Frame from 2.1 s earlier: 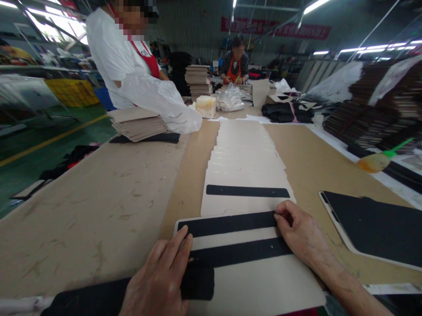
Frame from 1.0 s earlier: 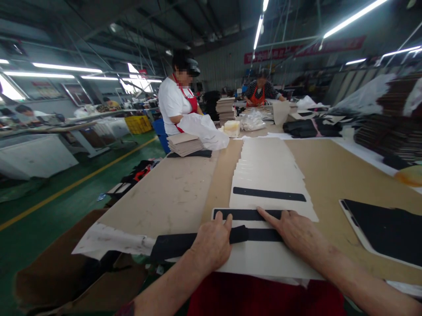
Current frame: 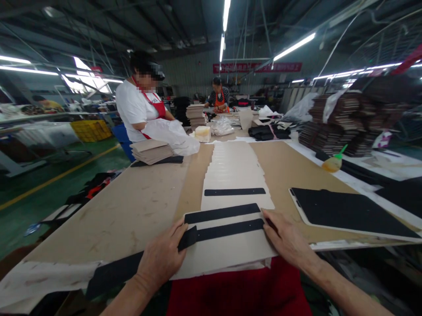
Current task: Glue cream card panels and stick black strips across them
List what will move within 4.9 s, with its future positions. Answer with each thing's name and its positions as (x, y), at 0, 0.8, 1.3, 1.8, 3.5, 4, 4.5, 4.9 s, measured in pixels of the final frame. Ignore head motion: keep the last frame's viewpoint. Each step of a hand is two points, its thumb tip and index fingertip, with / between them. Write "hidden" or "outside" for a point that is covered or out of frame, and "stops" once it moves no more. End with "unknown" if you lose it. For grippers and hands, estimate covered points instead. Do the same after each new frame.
cream card panel with black strips: (226, 239) (316, 207) (340, 210) (325, 204) (328, 195) (341, 209) (342, 210) (338, 213)
bundle of black strips: (140, 263) (179, 239) (179, 240) (169, 230) hidden hidden hidden (204, 201)
black strip: (222, 212) (314, 188) (331, 192) (303, 183) (347, 180) (348, 192) (348, 194) (338, 198)
left hand: (182, 242)/(189, 225) (180, 242)/(184, 225) (181, 243)/(183, 226) (204, 209)/(205, 203) unknown
right hand: (270, 224)/(262, 211) (352, 196)/(351, 186) (381, 198)/(378, 196) (305, 191)/(303, 190) (356, 214)/(360, 202) (396, 220)/(390, 206) (365, 207)/(361, 200) (266, 206)/(265, 199)

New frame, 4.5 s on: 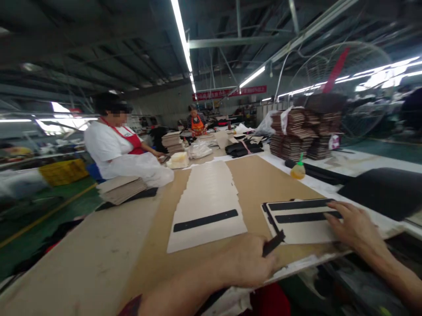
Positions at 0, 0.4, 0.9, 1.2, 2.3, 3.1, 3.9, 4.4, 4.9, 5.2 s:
cream card panel with black backing: (206, 226) (206, 229) (206, 237) (207, 238) (197, 277) (201, 278) stops
bundle of black strips: hidden (169, 243) (163, 272) (165, 263) outside outside outside outside outside outside
black strip: hidden hidden hidden hidden hidden hidden outside (198, 305) (212, 250) (192, 246)
right hand: (324, 213)/(320, 206) (236, 233)/(236, 224) (238, 249)/(239, 236) (235, 249)/(238, 236) (242, 306)/(242, 275) outside/(178, 301) outside (199, 313)/outside (201, 249)/(210, 246) (178, 244)/(184, 249)

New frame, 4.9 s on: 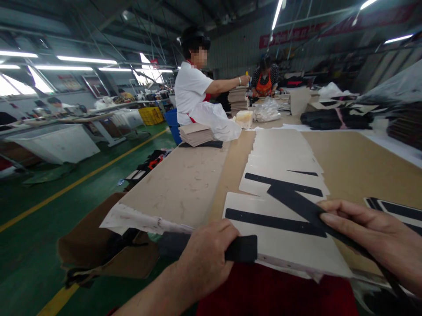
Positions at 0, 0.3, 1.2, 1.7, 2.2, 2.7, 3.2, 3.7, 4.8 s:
cream card panel with black backing: (280, 233) (280, 233) (280, 233) (280, 233) (280, 233) (280, 233) (280, 233) (273, 228) (270, 230)
bundle of black strips: (208, 246) (202, 221) (203, 223) (204, 222) (200, 220) (198, 220) (199, 219) (203, 214) (191, 214)
black strip: (323, 217) (283, 202) (266, 199) (268, 200) (271, 206) (267, 202) (267, 202) (264, 202) (269, 204)
left hand: (233, 249)/(240, 246) (231, 223)/(238, 214) (234, 227)/(235, 201) (234, 226)/(235, 202) (227, 223)/(234, 202) (225, 223)/(235, 202) (226, 221)/(235, 202) (235, 217)/(244, 197) (222, 214)/(230, 202)
right hand: (312, 210)/(311, 211) (268, 194)/(268, 200) (253, 195)/(253, 202) (258, 196)/(257, 198) (311, 210)/(310, 209) (310, 203)/(311, 204) (310, 203)/(311, 205) (312, 210)/(293, 203) (272, 266)/(267, 227)

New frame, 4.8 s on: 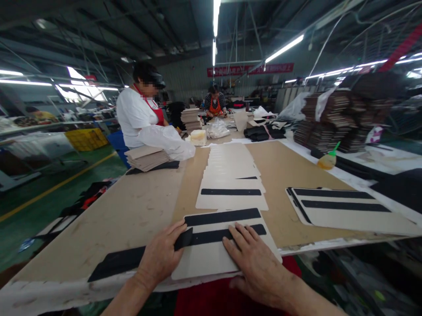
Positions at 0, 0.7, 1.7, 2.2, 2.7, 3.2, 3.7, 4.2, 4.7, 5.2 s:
cream card panel with black backing: (226, 242) (363, 196) (350, 202) (345, 205) (339, 206) (336, 205) (334, 202) (343, 200) (340, 200) (340, 199)
bundle of black strips: (140, 256) hidden (263, 213) (316, 216) (304, 204) (306, 207) (277, 220) (275, 214) (269, 214) (269, 214)
right hand: (230, 279)/(222, 240) (354, 204)/(354, 202) unknown

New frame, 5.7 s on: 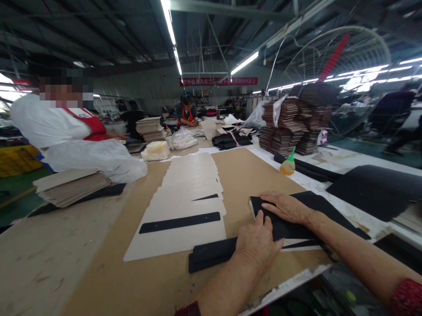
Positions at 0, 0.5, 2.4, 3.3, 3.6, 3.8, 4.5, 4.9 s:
right hand: (262, 205)/(257, 199) (256, 207)/(256, 208) (262, 196)/(265, 197) (260, 197)/(263, 195) (261, 196)/(262, 195) (262, 197)/(262, 195) (256, 196)/(261, 196) (256, 197)/(261, 197)

